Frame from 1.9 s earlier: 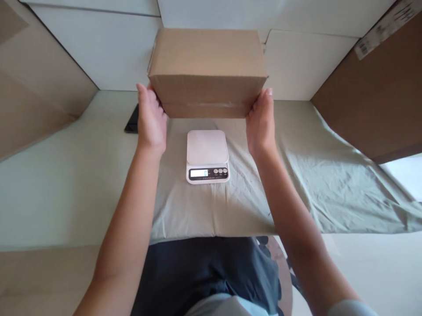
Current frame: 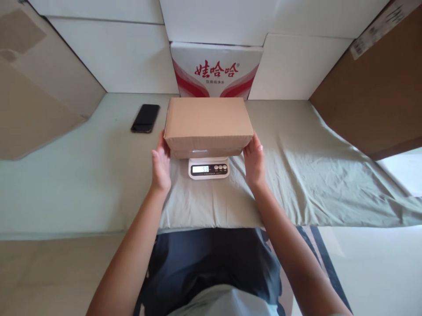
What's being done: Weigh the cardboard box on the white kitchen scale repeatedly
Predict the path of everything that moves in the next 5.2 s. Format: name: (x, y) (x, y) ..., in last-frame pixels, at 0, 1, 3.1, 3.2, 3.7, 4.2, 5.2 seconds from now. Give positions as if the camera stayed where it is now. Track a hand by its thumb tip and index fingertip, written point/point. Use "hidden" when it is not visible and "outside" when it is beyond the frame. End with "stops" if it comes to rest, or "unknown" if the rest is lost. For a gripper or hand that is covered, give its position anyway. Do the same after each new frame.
small brown cardboard box: (208, 127) (210, 125) (208, 105) (208, 106) (209, 105) (209, 94) (213, 125)
right hand: (261, 144)/(251, 128) (258, 143)/(246, 129) (242, 110)/(236, 107) (244, 110)/(239, 106) (241, 111)/(235, 110) (245, 105)/(239, 98) (255, 149)/(248, 134)

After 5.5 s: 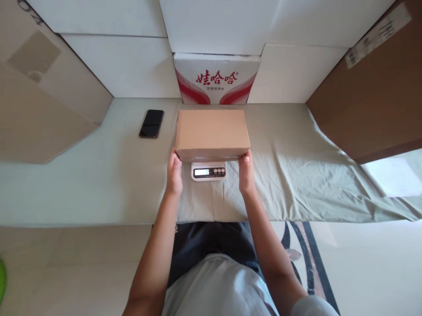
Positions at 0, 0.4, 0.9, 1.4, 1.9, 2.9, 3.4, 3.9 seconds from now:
small brown cardboard box: (212, 135) (213, 135) (213, 135) (213, 135) (213, 135) (212, 135) (214, 129) (211, 103)
left hand: (175, 158)/(182, 142) (175, 157)/(182, 142) (168, 161)/(171, 142) (162, 163)/(167, 145) (162, 164)/(169, 145) (153, 165)/(173, 142) (162, 156)/(184, 136) (168, 113)/(185, 107)
right hand: (247, 157)/(243, 142) (248, 155)/(243, 140) (253, 158)/(251, 142) (256, 162)/(253, 147) (255, 162)/(252, 147) (250, 153)/(244, 139) (248, 147)/(244, 134) (240, 117)/(237, 107)

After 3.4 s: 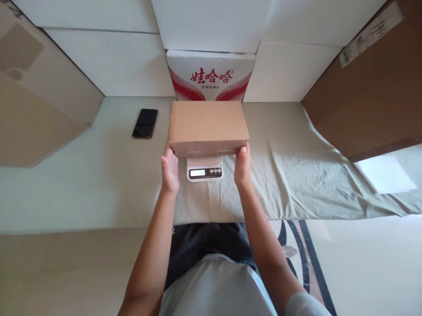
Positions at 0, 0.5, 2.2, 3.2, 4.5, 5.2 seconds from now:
small brown cardboard box: (208, 129) (206, 103) (204, 111) (205, 133) stops
left hand: (155, 158)/(178, 137) (161, 113)/(179, 107) (165, 117)/(183, 113) (152, 157)/(178, 144) unknown
right hand: (243, 148)/(239, 134) (235, 117)/(233, 107) unknown

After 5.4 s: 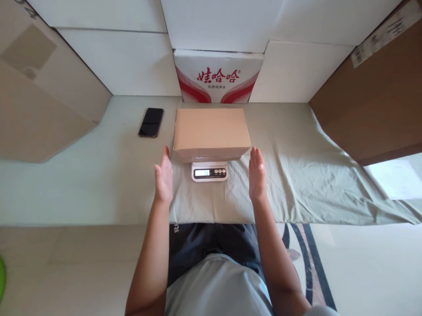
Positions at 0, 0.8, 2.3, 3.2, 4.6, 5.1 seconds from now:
small brown cardboard box: (212, 134) (212, 134) (213, 130) (210, 109) stops
left hand: (153, 163)/(169, 145) (157, 162)/(174, 145) (167, 154)/(185, 139) (178, 117)/(187, 115) (169, 109)/(184, 103) (167, 111)/(180, 105)
right hand: (260, 164)/(257, 148) (258, 162)/(255, 147) (246, 152)/(243, 137) (230, 127)/(232, 113) (226, 150)/(236, 130) (224, 166)/(237, 144)

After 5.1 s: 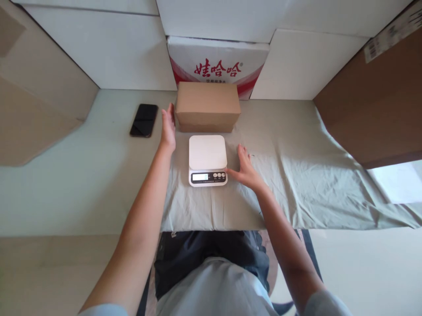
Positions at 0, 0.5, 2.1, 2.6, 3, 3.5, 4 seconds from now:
small brown cardboard box: (208, 107) (209, 108) (213, 137) stops
left hand: (161, 109)/(175, 102) (172, 106)/(186, 104) (161, 153)/(178, 134) (159, 155)/(177, 137) (154, 155)/(170, 135) (153, 155)/(171, 135) (161, 153)/(184, 137)
right hand: (223, 169)/(238, 144) (238, 113)/(231, 108) (247, 156)/(242, 136) (252, 154)/(253, 133) (264, 157)/(264, 136) (264, 157)/(264, 136) unknown

